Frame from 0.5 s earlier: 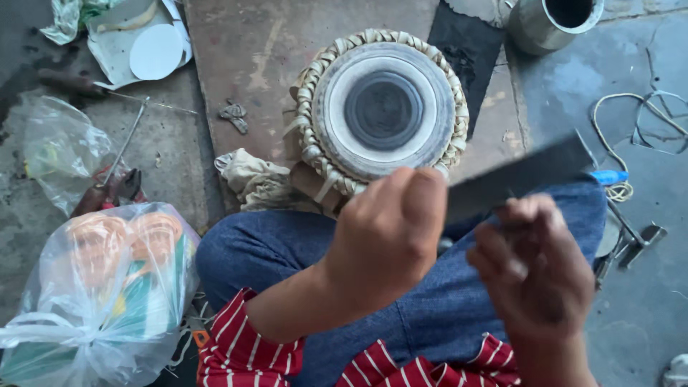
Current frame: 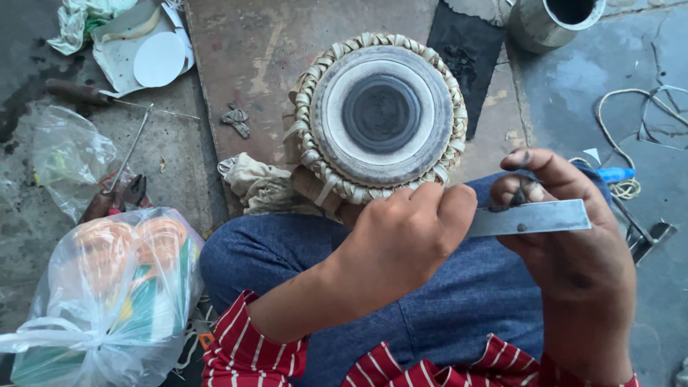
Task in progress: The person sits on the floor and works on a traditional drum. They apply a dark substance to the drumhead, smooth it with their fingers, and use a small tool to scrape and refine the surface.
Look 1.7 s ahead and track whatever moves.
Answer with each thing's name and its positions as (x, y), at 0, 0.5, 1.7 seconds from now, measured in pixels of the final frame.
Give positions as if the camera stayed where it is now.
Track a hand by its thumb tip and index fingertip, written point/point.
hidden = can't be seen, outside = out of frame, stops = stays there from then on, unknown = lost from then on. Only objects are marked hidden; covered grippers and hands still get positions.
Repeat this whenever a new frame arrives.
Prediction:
flat metal scraper blade: (527, 218) (496, 178) (506, 154)
left hand: (449, 214)/(444, 209) (445, 211)/(437, 180) (465, 206)/(452, 202)
right hand: (530, 185)/(512, 160) (527, 178)/(495, 151) (509, 187)/(497, 188)

